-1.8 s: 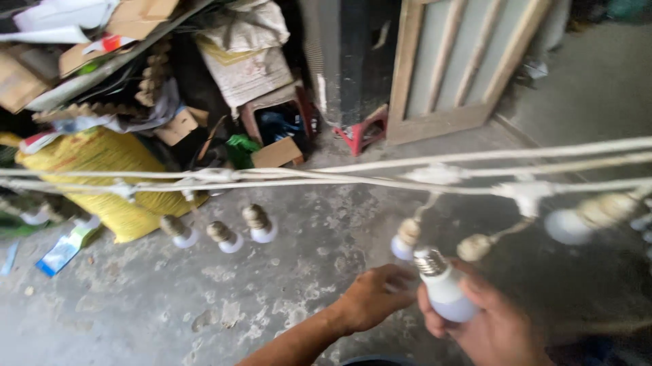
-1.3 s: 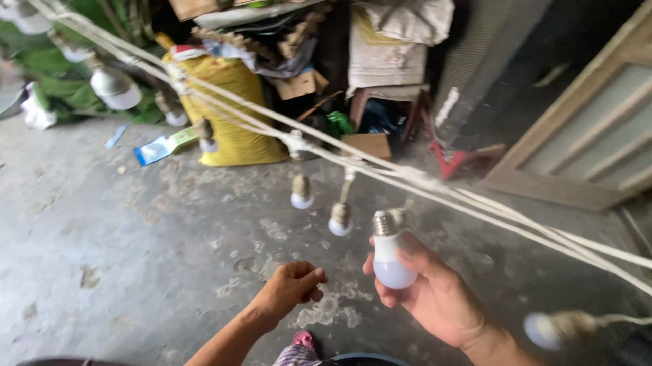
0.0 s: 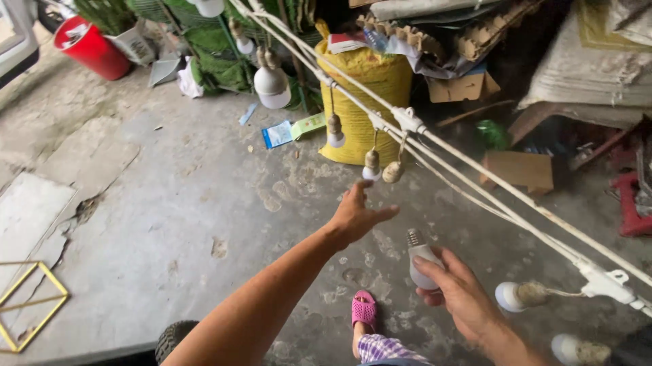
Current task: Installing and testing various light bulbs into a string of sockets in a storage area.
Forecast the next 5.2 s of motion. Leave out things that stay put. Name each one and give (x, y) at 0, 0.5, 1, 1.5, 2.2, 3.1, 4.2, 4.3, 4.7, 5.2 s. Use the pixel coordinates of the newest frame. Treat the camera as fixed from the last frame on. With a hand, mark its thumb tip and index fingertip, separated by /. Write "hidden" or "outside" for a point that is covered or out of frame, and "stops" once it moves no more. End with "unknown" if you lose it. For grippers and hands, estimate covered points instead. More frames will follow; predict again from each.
small white LED bulb: (424, 263) (407, 226) (391, 223) (392, 215) (397, 217) (376, 216) (361, 183) (366, 184) (379, 169) hidden
left hand: (395, 211)/(370, 184) (401, 178)/(396, 162) (394, 166)/(395, 184) (390, 156)/(395, 181) (394, 162)/(396, 184) (372, 156)/(378, 177) (378, 169)/(384, 163) (377, 172)/(380, 159) (415, 267)/(414, 269) outside
right hand: (422, 256)/(417, 254) (401, 217)/(402, 220) (381, 211)/(389, 218) (397, 199)/(396, 209) (421, 198)/(404, 217) (395, 209)/(363, 209) (385, 328)/(372, 320) (396, 336)/(383, 328) outside outside

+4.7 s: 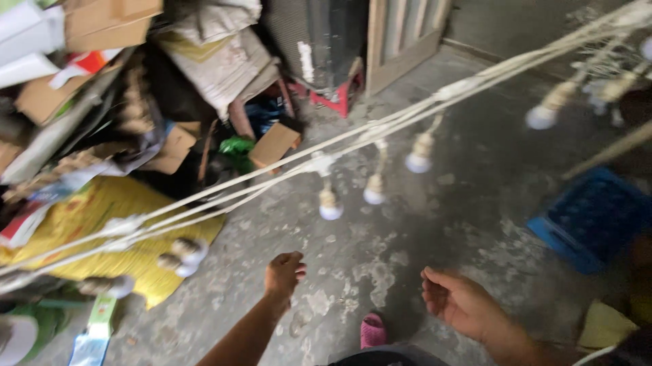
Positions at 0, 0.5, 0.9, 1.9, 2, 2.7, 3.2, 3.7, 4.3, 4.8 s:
small white LED bulb: hidden hidden (617, 55) (617, 55) (617, 55) outside outside outside outside outside
left hand: (298, 254)/(300, 255) (417, 238)/(413, 235) (494, 232)/(489, 230) outside outside outside outside outside outside outside
right hand: (432, 270)/(427, 279) (540, 284)/(531, 288) (606, 291)/(596, 294) outside outside outside outside outside outside outside

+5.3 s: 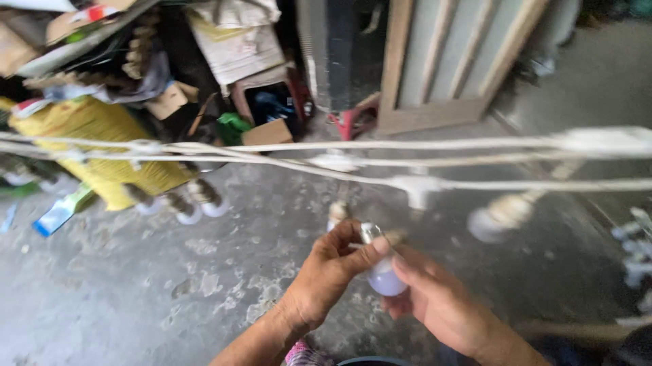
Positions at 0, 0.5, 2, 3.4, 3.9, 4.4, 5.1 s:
small white LED bulb: (384, 267) (94, 246) outside outside outside outside outside
left hand: (381, 246)/(381, 244) (84, 212)/(125, 216) outside outside outside outside outside
right hand: (405, 261)/(386, 269) (140, 223)/(142, 238) outside outside outside outside outside

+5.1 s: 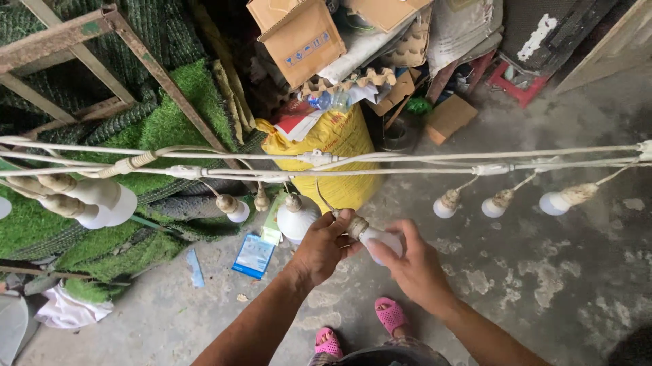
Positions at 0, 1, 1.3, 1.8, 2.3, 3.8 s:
small white LED bulb: (382, 245) (372, 261) (366, 264) (356, 276) (355, 252) (267, 223)
left hand: (344, 211)/(353, 214) (342, 216)/(352, 223) (344, 218)/(352, 218) (344, 222)/(351, 218) (307, 240)/(313, 233) (48, 207)/(38, 194)
right hand: (373, 245)/(388, 233) (387, 252)/(391, 239) (381, 250)/(382, 247) (375, 252)/(368, 264) (373, 238)/(362, 254) outside

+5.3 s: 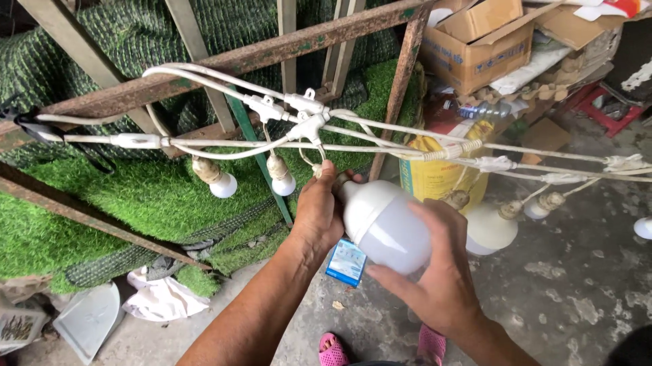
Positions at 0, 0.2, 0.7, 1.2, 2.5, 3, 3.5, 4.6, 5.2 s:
large white LED bulb: (387, 226) (389, 230) (394, 243) (527, 269) outside outside outside outside outside
left hand: (326, 160)/(345, 171) (329, 160)/(344, 169) (320, 164)/(333, 172) (306, 204)/(303, 208) outside outside outside outside outside
right hand: (411, 237)/(428, 201) (428, 227)/(421, 207) (389, 282)/(404, 239) (582, 292)/(578, 263) outside outside outside outside outside

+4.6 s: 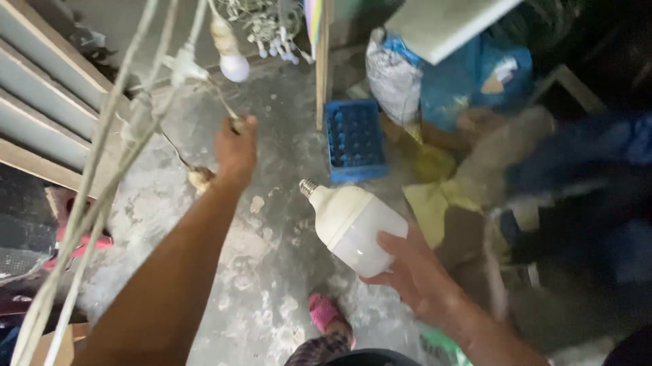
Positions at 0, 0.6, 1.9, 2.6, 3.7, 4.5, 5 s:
large white LED bulb: (357, 227) (341, 180) (289, 179) (283, 184) (295, 182) (290, 183) (269, 168)
left hand: (254, 120)/(240, 118) (246, 130)/(272, 137) (213, 149)/(238, 155) (209, 141)/(231, 147) (231, 130)/(256, 139) (244, 147)/(247, 150) (225, 230)/(217, 223)
right hand: (384, 233)/(376, 217) (354, 217)/(366, 153) (304, 149)/(292, 173) (312, 154)/(285, 200) (320, 167)/(290, 202) (309, 162)/(284, 191) (280, 148)/(267, 177)

